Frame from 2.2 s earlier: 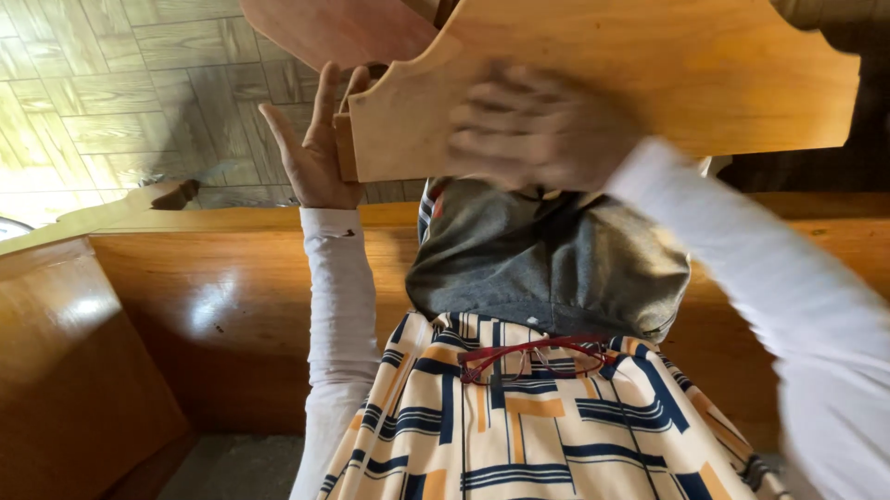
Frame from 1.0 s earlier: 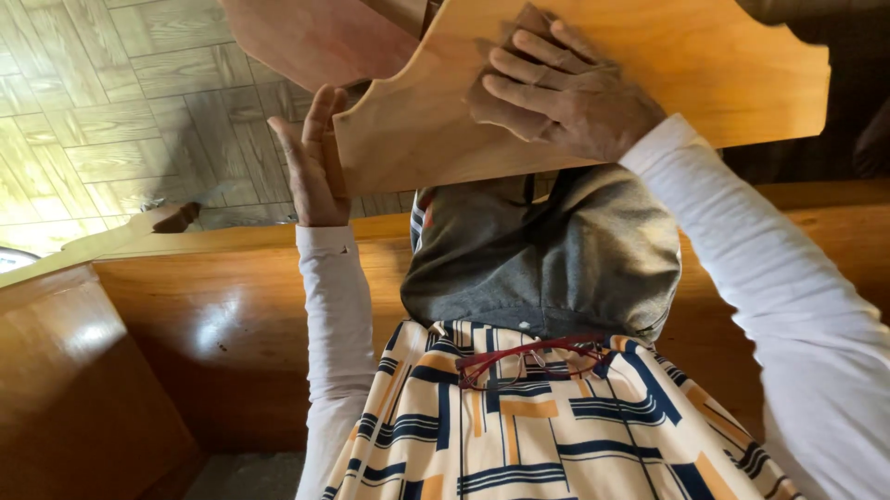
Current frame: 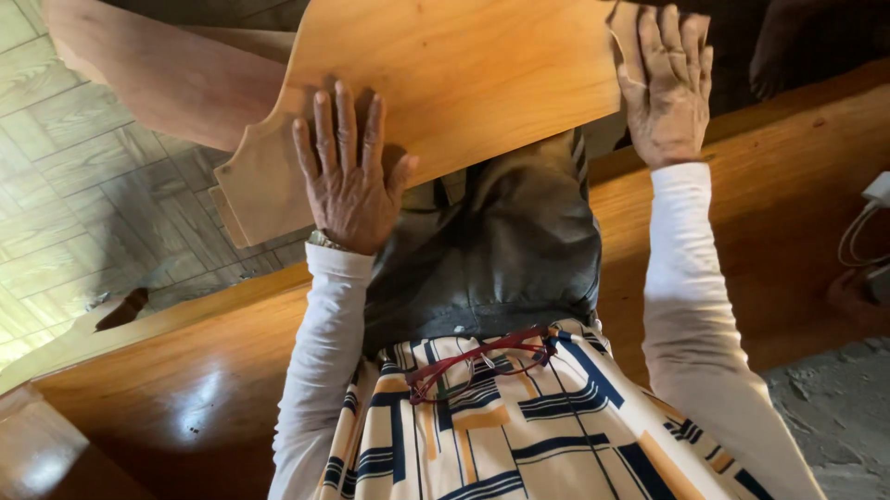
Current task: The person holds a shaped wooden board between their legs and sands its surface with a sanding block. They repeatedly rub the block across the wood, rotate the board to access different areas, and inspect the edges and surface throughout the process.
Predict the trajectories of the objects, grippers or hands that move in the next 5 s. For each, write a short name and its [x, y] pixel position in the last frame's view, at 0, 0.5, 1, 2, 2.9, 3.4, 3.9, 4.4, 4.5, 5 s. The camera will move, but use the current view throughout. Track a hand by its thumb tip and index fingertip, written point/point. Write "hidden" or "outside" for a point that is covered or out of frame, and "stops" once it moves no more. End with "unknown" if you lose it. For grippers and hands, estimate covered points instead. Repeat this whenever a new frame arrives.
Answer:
brown sanding block: [659, 44] [359, 111] [471, 79] [297, 191] [645, 53] [450, 74] [265, 209] [607, 49] [652, 51] [541, 44]
left hand: [416, 159]/[376, 94] [300, 164]/[250, 119] [217, 178]/[220, 156] [138, 218]/[204, 159] [205, 187]/[218, 158] [162, 204]/[215, 152] [159, 221]/[198, 167] [400, 186]/[366, 133] [406, 182]/[368, 132] [284, 203]/[216, 175]
right hand: [617, 71]/[643, 16] [337, 157]/[328, 118] [446, 114]/[429, 90] [313, 213]/[260, 210] [616, 99]/[622, 48] [422, 114]/[415, 71] [272, 249]/[229, 225] [573, 94]/[579, 40] [612, 78]/[631, 26] [497, 70]/[492, 29]

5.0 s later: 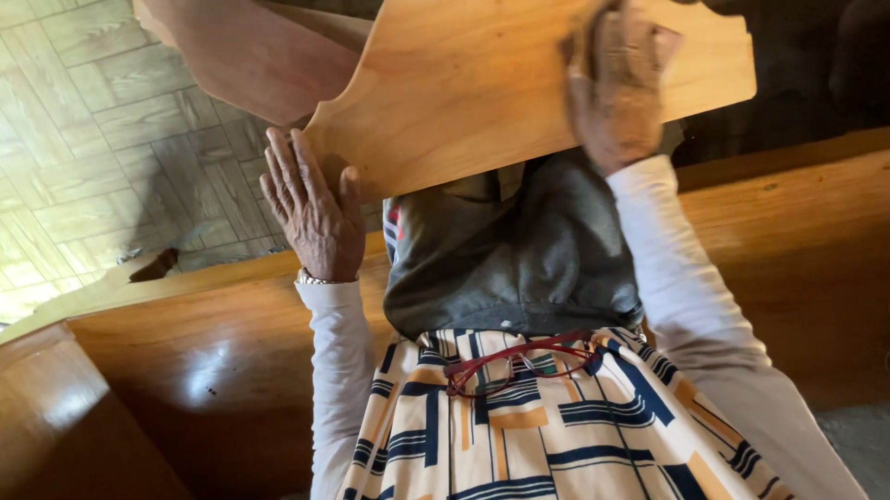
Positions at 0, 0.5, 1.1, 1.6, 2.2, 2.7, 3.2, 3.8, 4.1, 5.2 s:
brown sanding block: [623, 49] [300, 159] [726, 48] [548, 15] [333, 141] [523, 12] [723, 71] [344, 178] [569, 104] [316, 186]
left hand: [353, 171]/[293, 137] [251, 175]/[203, 166] [394, 152]/[352, 113] [312, 174]/[267, 145] [291, 194]/[253, 155] [339, 164]/[293, 134] [328, 156]/[279, 128] [239, 183]/[253, 135] [336, 155]/[282, 128] [179, 206]/[215, 148]
right hand: [573, 70]/[577, 28] [304, 202]/[275, 150] [686, 54]/[696, 14] [513, 52]/outside [335, 176]/[302, 141] [479, 15]/outside [672, 74]/[715, 38] [345, 220]/[317, 186] [540, 122]/[533, 131] [328, 222]/[291, 201]

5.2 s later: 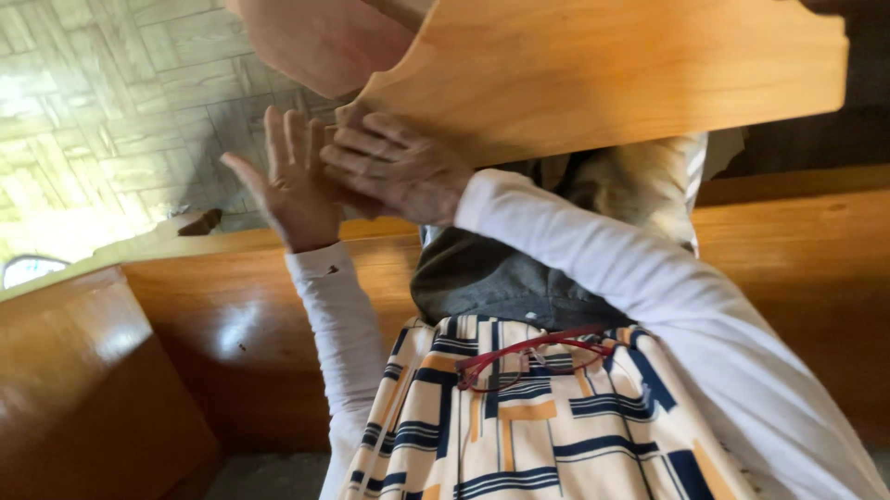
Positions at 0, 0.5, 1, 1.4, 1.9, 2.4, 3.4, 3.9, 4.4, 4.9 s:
shaped light wooden board: [591, 67] [612, 68] [592, 72] [576, 73] [575, 65] [575, 67] [557, 71] [573, 72] stops
brown sanding block: [359, 160] [617, 104] [716, 96] [710, 98] [376, 149] [377, 155] [375, 145] [446, 126] [443, 130] [361, 105]
left hand: [228, 166]/[266, 112] [413, 146]/[393, 92] [405, 159]/[352, 117] [317, 163]/[319, 144] [278, 169]/[324, 129] [284, 169]/[323, 130] [256, 178]/[316, 126] [261, 173]/[316, 123] [311, 165]/[326, 127] [345, 165]/[309, 131]
right hand: [366, 197]/[333, 172] [590, 129]/[567, 119] [674, 137]/[698, 84] [665, 133]/[685, 82] [404, 175]/[351, 156] [378, 200]/[347, 163] [391, 180]/[350, 150] [432, 185]/[408, 131] [428, 183]/[404, 133] [359, 148]/[330, 101]

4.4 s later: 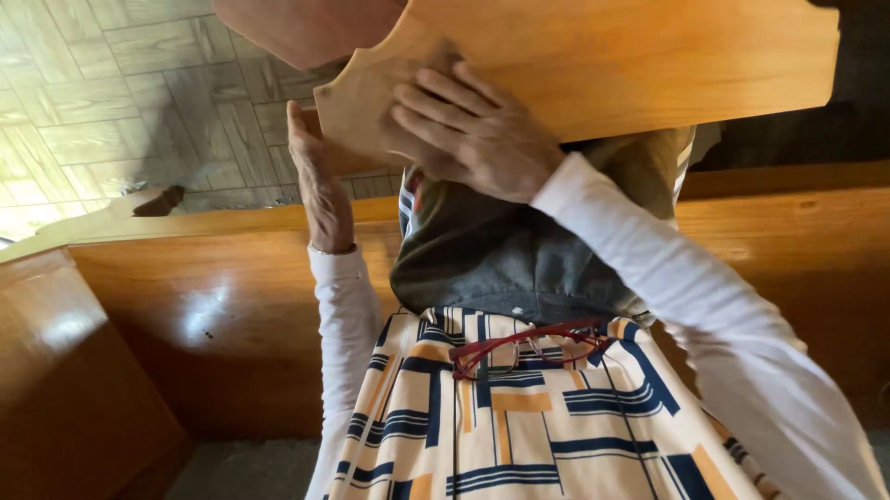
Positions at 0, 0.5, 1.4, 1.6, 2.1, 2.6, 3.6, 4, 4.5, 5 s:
shaped light wooden board: [577, 58] [572, 56] [578, 58] [584, 62] [583, 67] [585, 69] [575, 70] [573, 80] [580, 74] [577, 71]
brown sanding block: [434, 108] [343, 76] [731, 74] [806, 68] [547, 37] [823, 54] [671, 31] [638, 48] [448, 29] [719, 47]
left hand: [288, 142]/[303, 99] [325, 142]/[284, 102] [479, 123]/[431, 57] [483, 122]/[434, 52] [458, 110]/[403, 45] [424, 109]/[365, 48] [375, 88]/[334, 46] [356, 86]/[309, 43] stops
right hand: [416, 165]/[391, 109] [341, 124]/[308, 70] [670, 94]/[724, 41] [744, 71]/[782, 18] [514, 61]/[543, 5] [795, 57]/[846, 21] [638, 52]/[654, 11] [594, 69]/[603, 29] [429, 76]/[410, 35] [660, 34]/[689, 4]

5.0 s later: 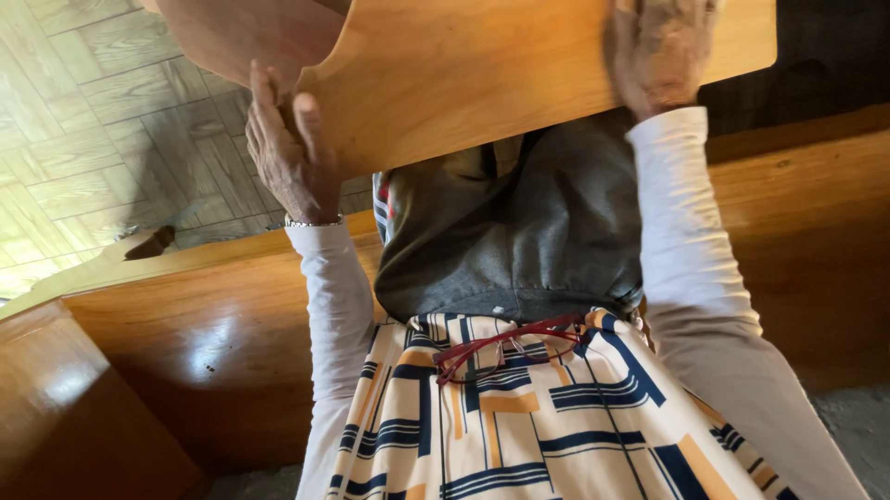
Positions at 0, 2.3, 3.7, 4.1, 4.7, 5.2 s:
shaped light wooden board: [517, 58] [532, 34] [530, 42] stops
brown sanding block: [661, 17] [405, 13] outside outside [610, 10] [588, 32]
left hand: [300, 106]/[255, 68] [254, 119]/[228, 71] [302, 110]/[289, 82] [305, 105]/[295, 79] [310, 106]/[292, 78] [310, 105]/[287, 76]
right hand: [601, 13]/outside [389, 62]/[377, 11] [483, 38]/outside unknown

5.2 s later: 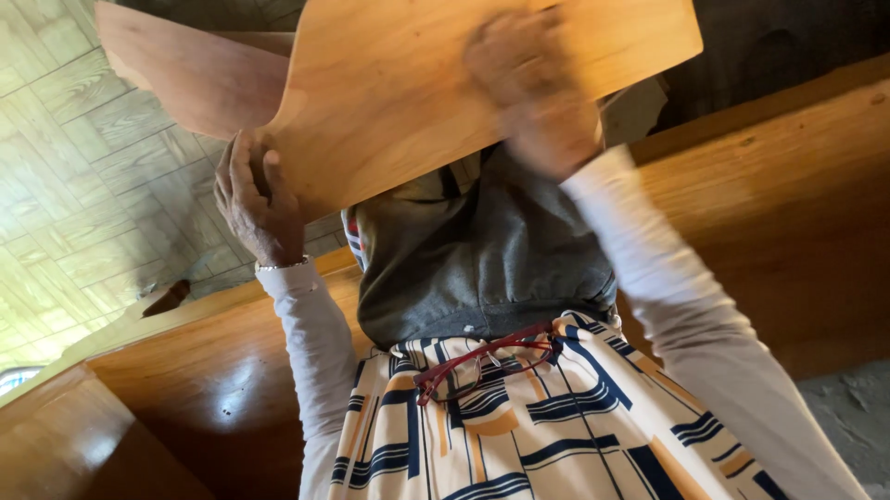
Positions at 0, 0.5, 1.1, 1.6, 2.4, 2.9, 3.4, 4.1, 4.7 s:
shaped light wooden board: [466, 72] [466, 74] [453, 80] [432, 85] [462, 81] [452, 81] [447, 74] [463, 70] [423, 71]
brown sanding block: [515, 49] [570, 57] [522, 75] [310, 175] [532, 69] [614, 24] [262, 164] [653, 11] [277, 119]
left hand: [268, 156]/[245, 133] [218, 177]/[205, 141] [167, 267]/[178, 201] [151, 278]/[166, 205] [288, 188]/[241, 162] [231, 197]/[198, 167] [174, 228]/[183, 182] [344, 130]/[285, 96] [254, 173]/[210, 125]
right hand: [506, 88]/[478, 58] [572, 54]/[588, 31] [505, 125]/[488, 93] [321, 217]/[273, 208] [510, 112]/[499, 82] [580, 63]/[576, 7] [282, 198]/[231, 190] [605, 42]/outside [249, 176]/[237, 152]

